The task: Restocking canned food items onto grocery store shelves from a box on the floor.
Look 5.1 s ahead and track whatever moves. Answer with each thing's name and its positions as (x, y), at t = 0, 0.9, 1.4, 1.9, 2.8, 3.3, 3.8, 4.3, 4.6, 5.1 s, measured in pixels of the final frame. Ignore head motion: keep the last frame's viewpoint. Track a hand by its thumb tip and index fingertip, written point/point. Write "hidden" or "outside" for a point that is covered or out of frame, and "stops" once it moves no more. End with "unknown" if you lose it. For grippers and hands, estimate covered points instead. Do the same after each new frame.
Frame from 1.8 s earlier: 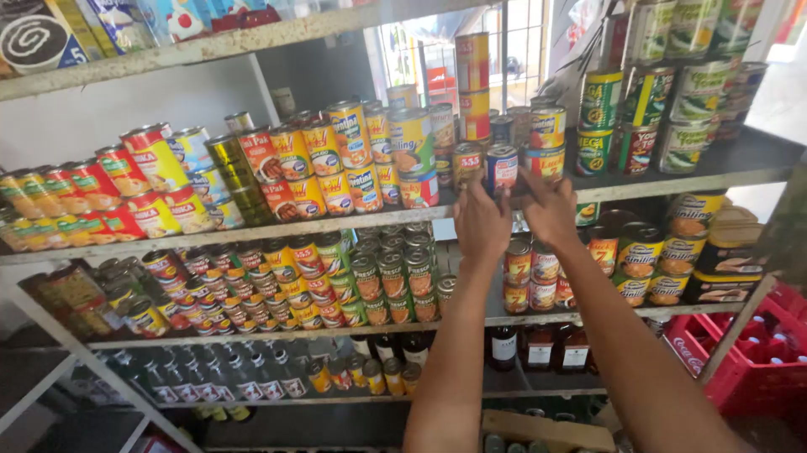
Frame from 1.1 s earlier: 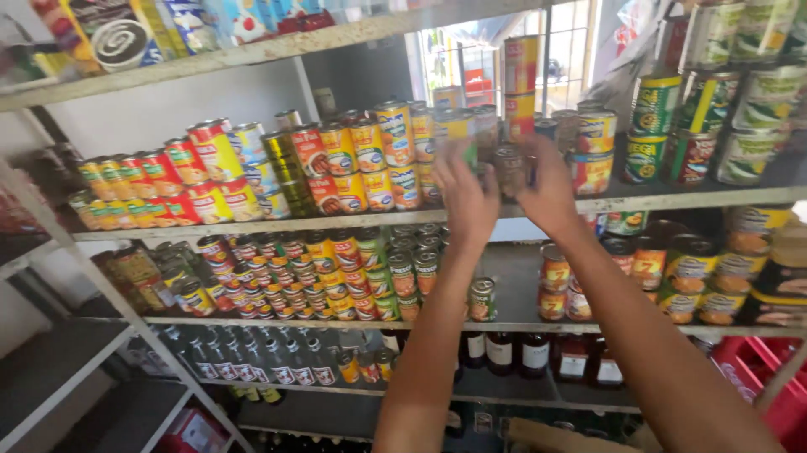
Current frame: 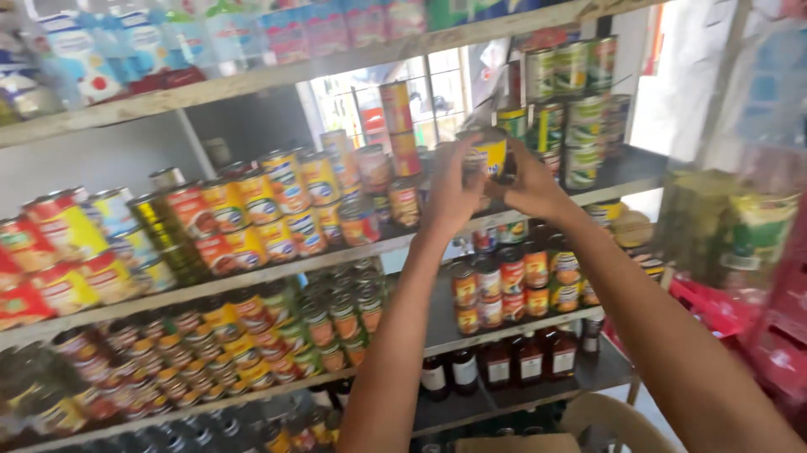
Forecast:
large yellow Argentina Giniling can: (485, 156) (528, 176) (516, 184) stops
short red and blue Lucky 7 can: (359, 225) (359, 225) (359, 225) (365, 213) (369, 213) (383, 209) (439, 307) (441, 325) (440, 323) (437, 318)
left hand: (484, 168)/(476, 135) (521, 185)/(529, 163) (370, 223)/(368, 192) (366, 240)/(338, 210) (375, 242)/(343, 213) (385, 238)/(355, 208) (450, 325)/(417, 290) (456, 340)/(427, 315) (453, 357)/(427, 329) (445, 373)/(431, 339)
right hand: (483, 184)/(493, 138) (527, 203)/(539, 165) (436, 208)/(419, 188) (361, 226)/(387, 191) (369, 233)/(393, 208) (379, 232)/(400, 185) (444, 324)/(447, 291) (448, 333)/(452, 323) (447, 328)/(448, 323) (448, 325)/(442, 318)

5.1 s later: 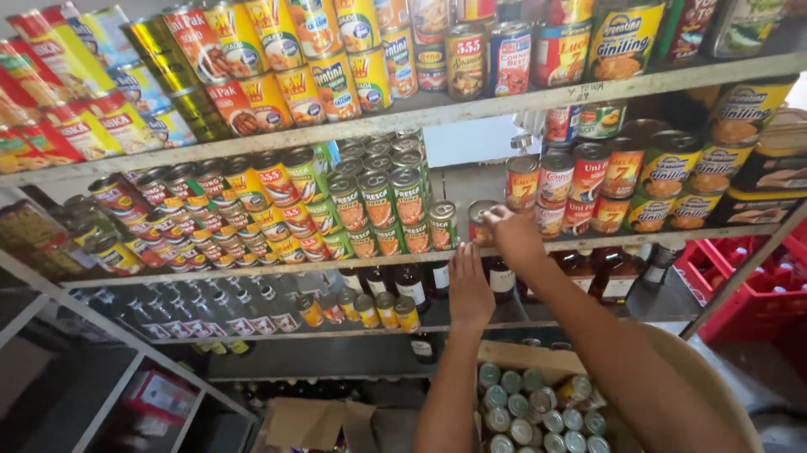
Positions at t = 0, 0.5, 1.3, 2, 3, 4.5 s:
large yellow Argentina Giniling can: (623, 40) (623, 40) (623, 40) (638, 23) (727, 6) (659, 121)
left hand: (482, 279)/(471, 243) (481, 275)/(471, 239) (532, 218)/(523, 180) (630, 57)/(625, 14) (802, 19)/outside (701, 127)/(658, 117)
right hand: (493, 230)/(487, 222) (503, 243)/(487, 218) (582, 206)/(574, 172) (715, 43)/(711, 4) outside (751, 175)/(736, 144)

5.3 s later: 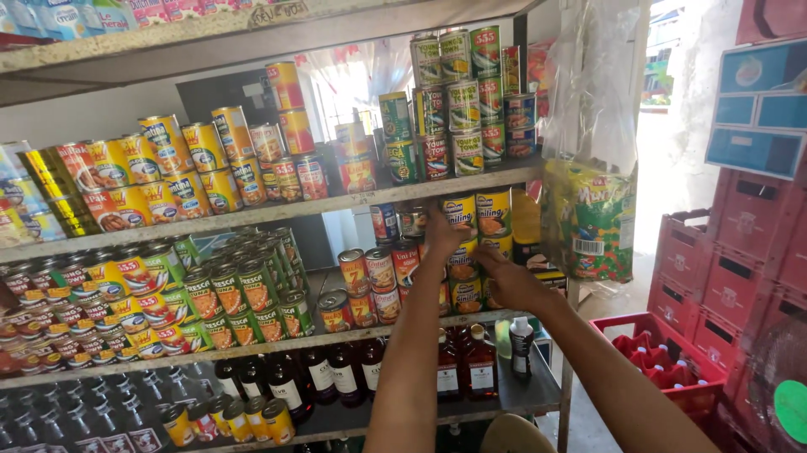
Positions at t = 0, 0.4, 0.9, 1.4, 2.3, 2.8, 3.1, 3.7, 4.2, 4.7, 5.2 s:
large yellow Argentina Giniling can: (460, 215) (460, 218) (459, 218) (466, 218) (466, 233) stops
small yellow and blue Argentina can: (352, 140) (352, 140) (352, 140) (352, 140) (352, 140) (352, 140) (352, 140) (352, 140) (348, 151) (389, 176) (395, 184)
left hand: (475, 230)/(433, 199) (476, 238)/(436, 201) (473, 244)/(433, 203) (483, 241)/(464, 222) (356, 241)/(359, 201) (333, 226)/(331, 191) (339, 225)/(334, 196) (348, 223)/(333, 196) (351, 222)/(341, 190) (353, 218)/(338, 193) (350, 213)/(329, 193)
right hand: (494, 286)/(472, 253) (499, 282)/(471, 249) (501, 286)/(469, 250) (506, 285)/(474, 254) (413, 239)/(400, 189) (403, 236)/(392, 190) (399, 223)/(390, 196) (379, 187)/(381, 175) (331, 152)/(334, 127) (369, 182)/(378, 158) (345, 174)/(346, 163)

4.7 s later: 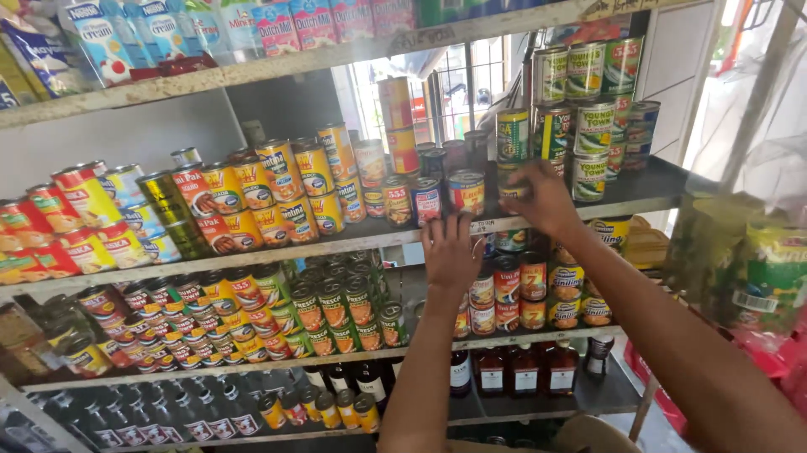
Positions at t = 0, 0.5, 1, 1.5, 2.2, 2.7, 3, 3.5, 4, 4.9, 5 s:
short red and blue Lucky 7 can: (467, 193) (465, 197) (468, 178) (453, 258) (396, 360) (419, 324) (425, 307) (425, 305) (423, 296) (439, 305) (438, 306)
small yellow and blue Argentina can: (512, 189) (515, 195) (518, 201) stops
left hand: (484, 241)/(469, 213) (476, 233)/(452, 210) (490, 214)/(446, 184) (473, 292)/(427, 235) (388, 411)/(376, 340) (414, 353)/(405, 306) (436, 327)/(412, 292) (431, 324)/(407, 291) (427, 314)/(408, 283) (437, 325)/(433, 300) (441, 325)/(446, 307)
right hand: (503, 201)/(517, 176) (472, 190)/(473, 178) (493, 181)/(493, 172) (475, 298)/(463, 250) (377, 431)/(367, 371) (405, 368)/(400, 317) (434, 345)/(426, 306) (444, 356)/(439, 343) (440, 359)/(432, 338) (456, 353)/(455, 332) (458, 342)/(460, 329)

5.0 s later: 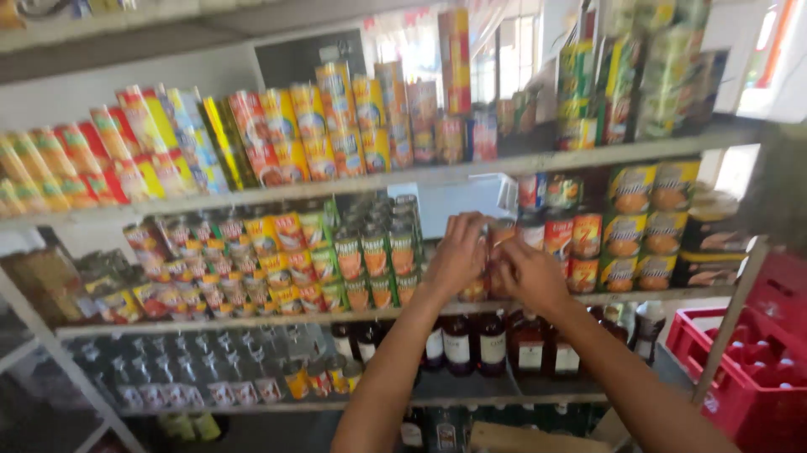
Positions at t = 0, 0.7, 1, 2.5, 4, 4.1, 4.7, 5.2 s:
short red and blue Lucky 7 can: (472, 247) (470, 265) stops
small yellow and blue Argentina can: (577, 133) (565, 137) (566, 143) (462, 230) (486, 225) (485, 224) (465, 232) (470, 239)
left hand: (483, 242)/(489, 219) (578, 139)/(541, 117) (592, 144)/(548, 126) (482, 235)/(449, 216) (504, 242)/(471, 208) (504, 242)/(471, 208) (486, 242)/(453, 221) (484, 276)/(478, 259)
right hand: (500, 265)/(502, 251) (626, 182)/(618, 127) (630, 171)/(615, 132) (516, 249)/(503, 239) (531, 261)/(521, 252) (530, 260)/(520, 253) (520, 262)/(507, 254) (533, 301)/(516, 294)

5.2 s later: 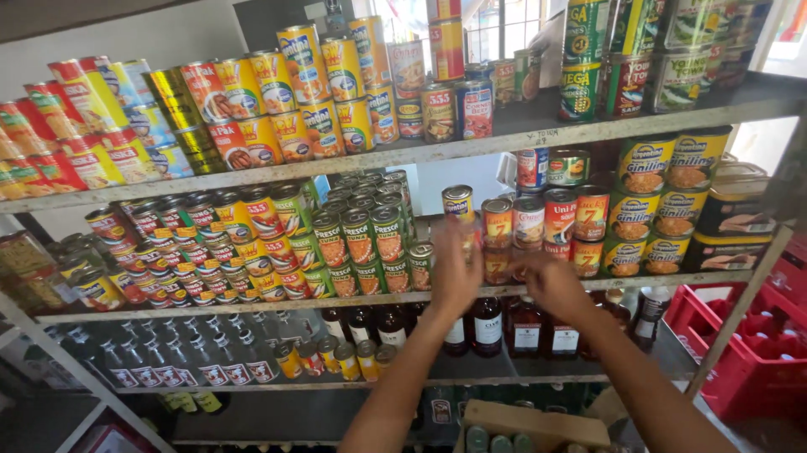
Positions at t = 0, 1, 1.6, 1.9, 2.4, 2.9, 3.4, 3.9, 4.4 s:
short red and blue Lucky 7 can: (463, 268) (463, 268) (480, 263) (477, 259) stops
short red and blue Lucky 7 can: (466, 238) (466, 238) (477, 232) (476, 227) (475, 221) (475, 224) (473, 224) hidden hidden
small yellow and blue Argentina can: (458, 203) (458, 203) (475, 196) stops
left hand: (476, 245)/(470, 226) (472, 304)/(473, 277) (478, 279)/(463, 255) (474, 266)/(463, 250) (474, 262)/(451, 236) (480, 258)/(459, 243) (479, 275)/(463, 256) (496, 178)/(500, 157) (491, 194)/(474, 125)
right hand: (532, 272)/(513, 264) (495, 315)/(476, 279) (484, 316)/(474, 287) (469, 304)/(463, 280) (460, 306)/(458, 289) (452, 305)/(461, 273) (454, 325)/(452, 285) (501, 233)/(495, 212) (572, 195)/(564, 118)

